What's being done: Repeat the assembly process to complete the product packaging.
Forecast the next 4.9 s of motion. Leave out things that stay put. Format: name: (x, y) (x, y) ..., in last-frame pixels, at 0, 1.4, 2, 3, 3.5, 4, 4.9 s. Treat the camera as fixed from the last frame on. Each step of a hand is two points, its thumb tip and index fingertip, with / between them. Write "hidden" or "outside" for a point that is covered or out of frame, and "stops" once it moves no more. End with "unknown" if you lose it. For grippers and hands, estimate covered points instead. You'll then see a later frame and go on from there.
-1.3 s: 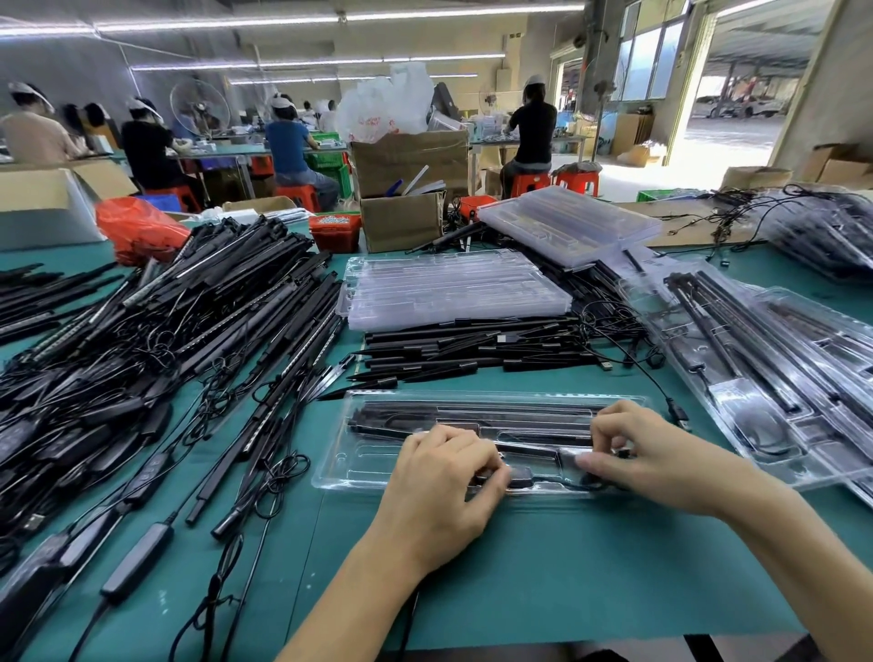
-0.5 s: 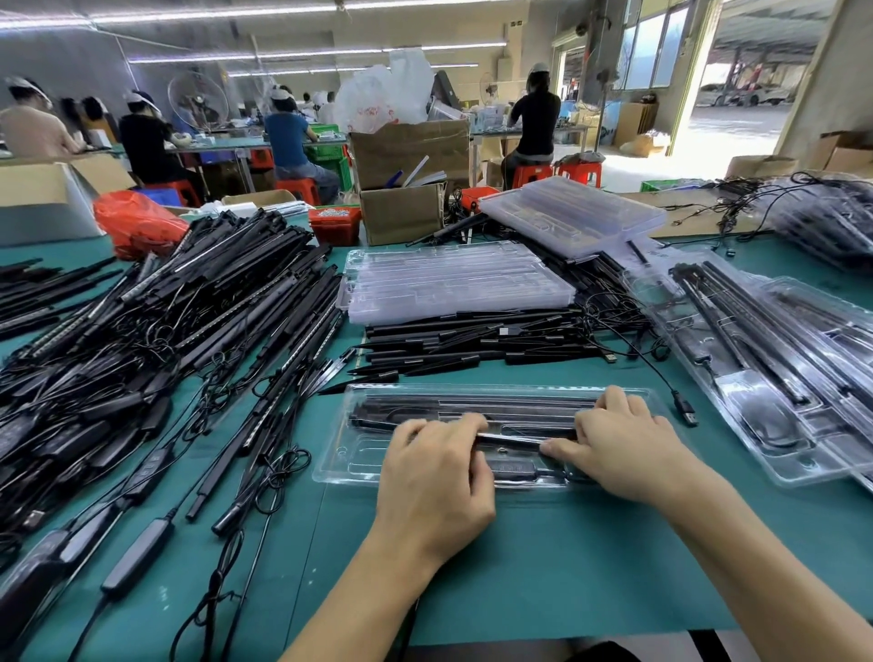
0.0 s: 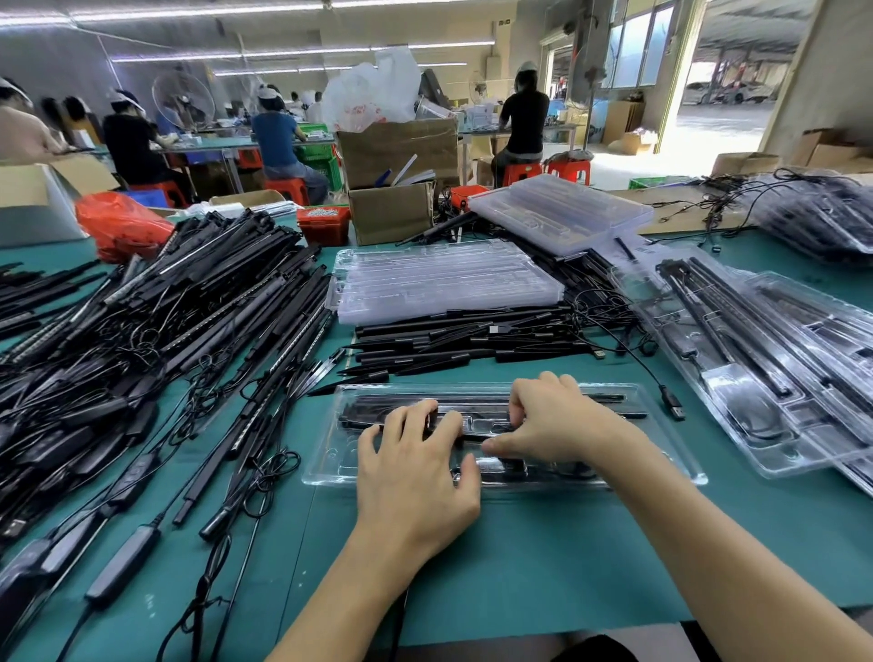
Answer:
black LED lamp with cord and inline switch: (491, 456) (503, 455) (494, 453) (492, 453) (492, 452) (491, 453) (486, 439)
left hand: (468, 458)/(458, 430) (524, 497)/(519, 477) (417, 391)/(405, 384) (394, 541)/(367, 558) (319, 510)/(303, 513) (200, 460)/(298, 380) (496, 455)/(488, 441)

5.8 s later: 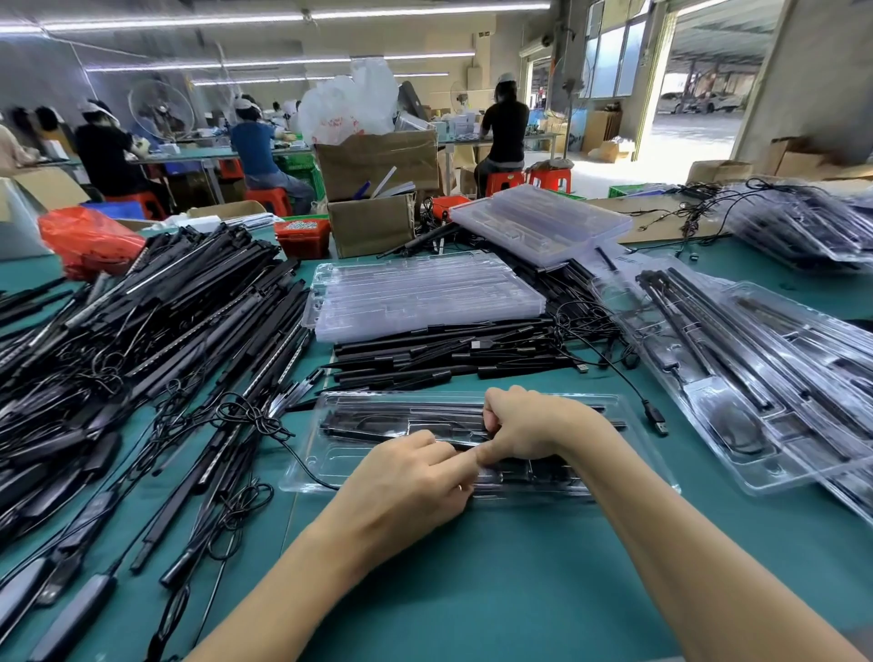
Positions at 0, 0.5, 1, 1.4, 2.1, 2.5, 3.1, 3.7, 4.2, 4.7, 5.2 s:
clear plastic tray packed with lamp parts: (476, 442) (476, 442) (476, 442) (476, 442) (467, 441) (454, 418) (465, 386) (463, 390) (460, 400) (570, 313) (620, 290)
black LED lamp with cord and inline switch: (475, 463) (472, 463) (472, 465) (475, 466) (461, 457) (449, 436) (447, 407) (452, 406) (446, 417) (551, 327) (592, 303)
left hand: (464, 478)/(461, 483) (469, 488)/(482, 481) (469, 498)/(482, 486) (479, 494)/(486, 486) (463, 503)/(464, 464) (443, 473)/(441, 443) (391, 423)/(400, 386) (389, 452)/(418, 408) (406, 434)/(426, 411) (332, 398)/(296, 357) (259, 339)/(237, 358)
right hand: (463, 460)/(490, 428) (458, 458)/(490, 428) (458, 456)/(491, 428) (465, 455)/(485, 422) (574, 389)/(608, 391) (566, 383)/(562, 385) (608, 341)/(577, 335) (564, 349)/(515, 364) (431, 420)/(420, 415) (523, 324)/(528, 326) (569, 298)/(571, 298)

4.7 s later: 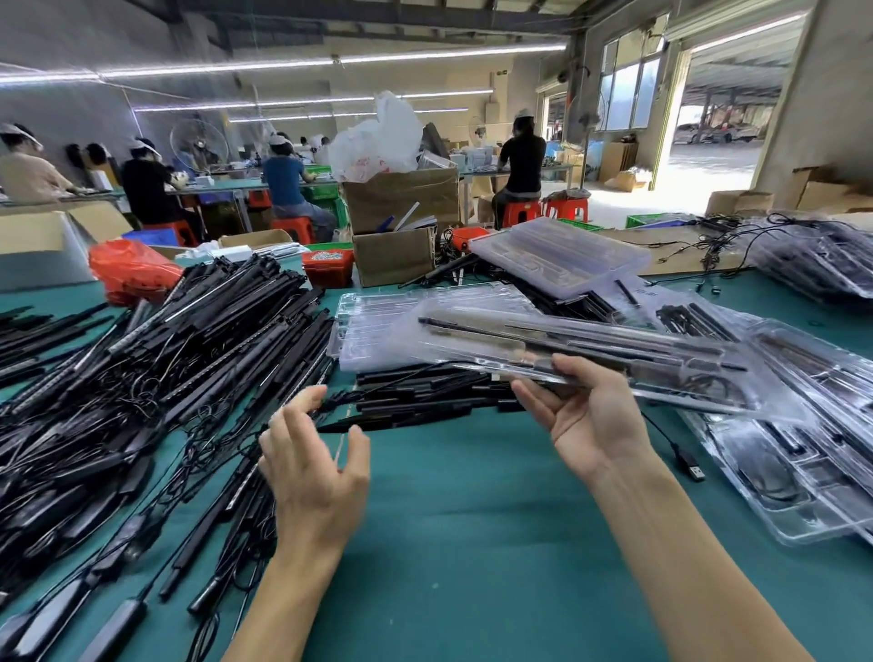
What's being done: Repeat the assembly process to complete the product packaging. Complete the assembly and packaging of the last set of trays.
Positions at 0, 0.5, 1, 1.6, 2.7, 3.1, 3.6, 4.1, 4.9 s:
clear plastic tray packed with lamp parts: (593, 359) (641, 341) (713, 359) (752, 380) (718, 376) stops
black LED lamp with cord and inline switch: (573, 367) (614, 346) (680, 348) (728, 381) (713, 411) (713, 411) (718, 410) (703, 411) (703, 382)
left hand: (357, 431)/(325, 390) (289, 371)/(268, 389) (394, 353)/(390, 357) (393, 425)/(401, 391) (404, 422)/(404, 404) (428, 414)/(416, 399) (447, 390)/(436, 394) (581, 420)/(576, 389) (419, 389)/(418, 375)
right hand: (545, 362)/(550, 365) (590, 338)/(593, 340) (668, 334)/(666, 339) (728, 338)/(703, 369) (590, 359)/(585, 375) (573, 391)/(581, 417) (579, 384)/(580, 403) (582, 368)/(567, 367) (626, 357)/(613, 361)

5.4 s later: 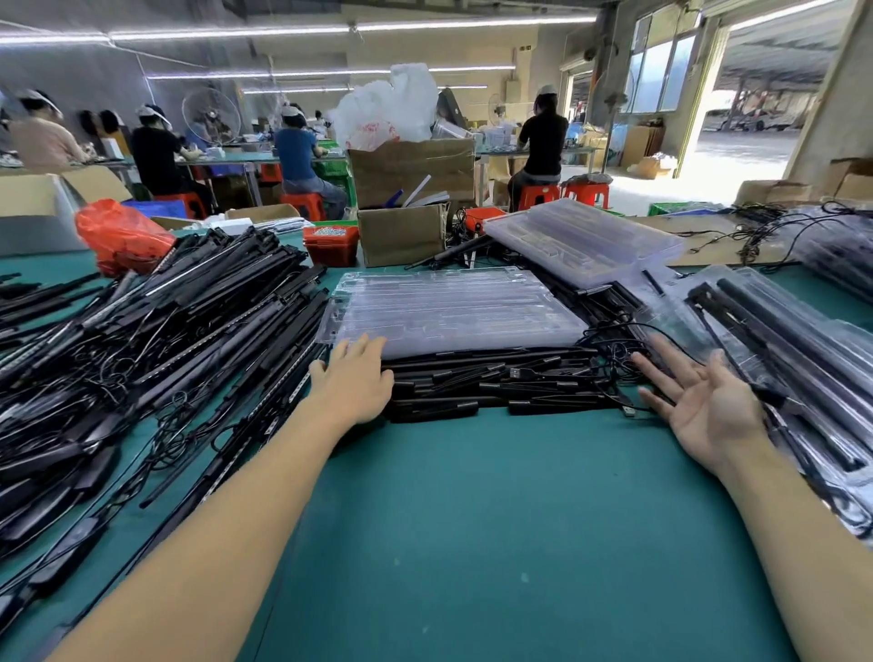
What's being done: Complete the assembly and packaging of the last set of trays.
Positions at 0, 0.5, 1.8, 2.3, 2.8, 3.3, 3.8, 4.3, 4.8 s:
black LED lamp with cord and inline switch: (757, 389) (811, 424) stops
clear plastic blister tray: (457, 298) (458, 298) (510, 451) (534, 483) (531, 525) (509, 557) (504, 563) (507, 571) (491, 580)
left hand: (386, 365)/(381, 336) (375, 351)/(370, 332) (350, 406)/(339, 389) (352, 410)/(339, 394) (343, 394)/(314, 362) (360, 414)/(333, 399) (351, 414)/(325, 404) (356, 423)/(328, 427) (398, 449)/(361, 424)
right hand: (719, 351)/(656, 344) (694, 346)/(674, 364) (671, 396)/(613, 338) (675, 396)/(653, 416) (658, 428)/(619, 391) (601, 417)/(626, 405) (583, 421)/(596, 412) (570, 418)/(586, 408) (546, 406)/(569, 434)

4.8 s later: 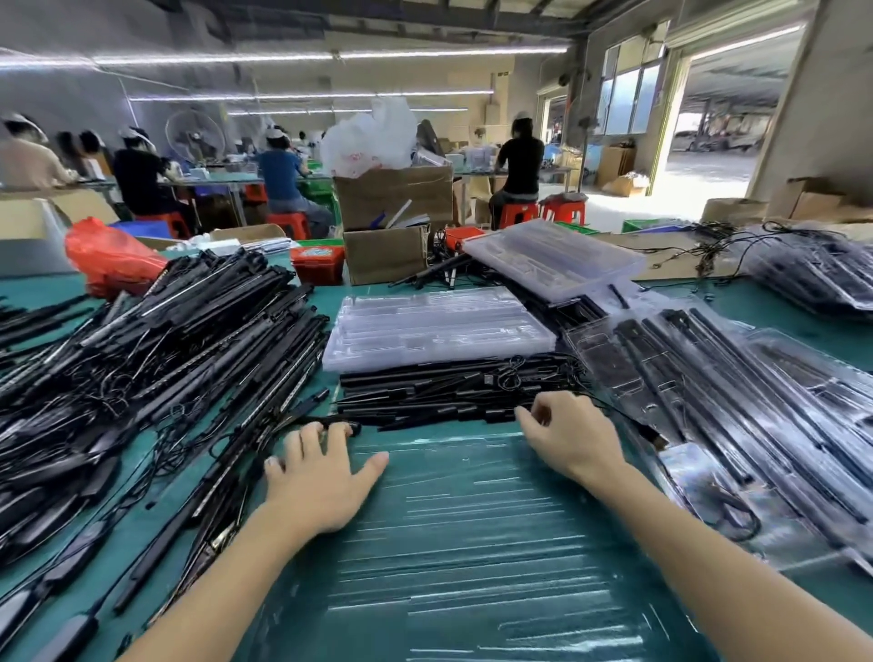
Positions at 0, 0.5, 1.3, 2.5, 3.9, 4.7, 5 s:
long black rod: hidden hidden hidden (483, 549) (483, 569) (458, 548) (462, 543)
left hand: (383, 451)/(349, 430) (394, 382)/(378, 368) (382, 377)/(381, 378) (402, 570)/(396, 530) (399, 597)/(399, 580) (396, 520)/(393, 467) (399, 518)/(394, 463)
right hand: (517, 409)/(537, 433) (499, 422)/(521, 425) (515, 415)/(523, 403) (583, 368)/(561, 399) (574, 374)/(561, 403) (508, 419)/(505, 404) (494, 417)/(500, 413)

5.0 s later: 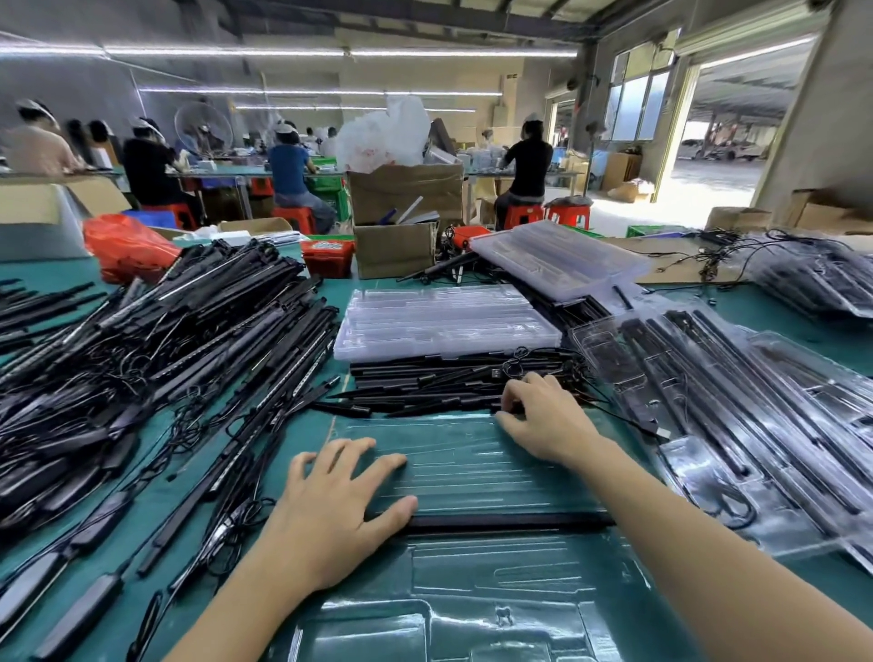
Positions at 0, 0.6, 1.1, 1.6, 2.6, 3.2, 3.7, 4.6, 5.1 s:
black pointed stake: hidden (523, 408) (510, 417) (498, 516) (562, 575) stops
black LED lamp with cord and inline switch: hidden hidden hidden hidden hidden (246, 404) (241, 395) (248, 344) (227, 246)
left hand: (409, 497)/(403, 448) (408, 498)/(404, 450) (407, 499)/(404, 451) (431, 485)/(419, 458) (554, 565)/(538, 525) (259, 419)/(247, 412) (258, 395)/(244, 406) (244, 341)/(228, 361) (207, 207)/(262, 222)
right hand: (500, 408)/(505, 404) (501, 407)/(500, 401) (511, 397)/(510, 394) (523, 487)/(522, 461) (563, 388)/(547, 382) (524, 438)/(524, 435) stops

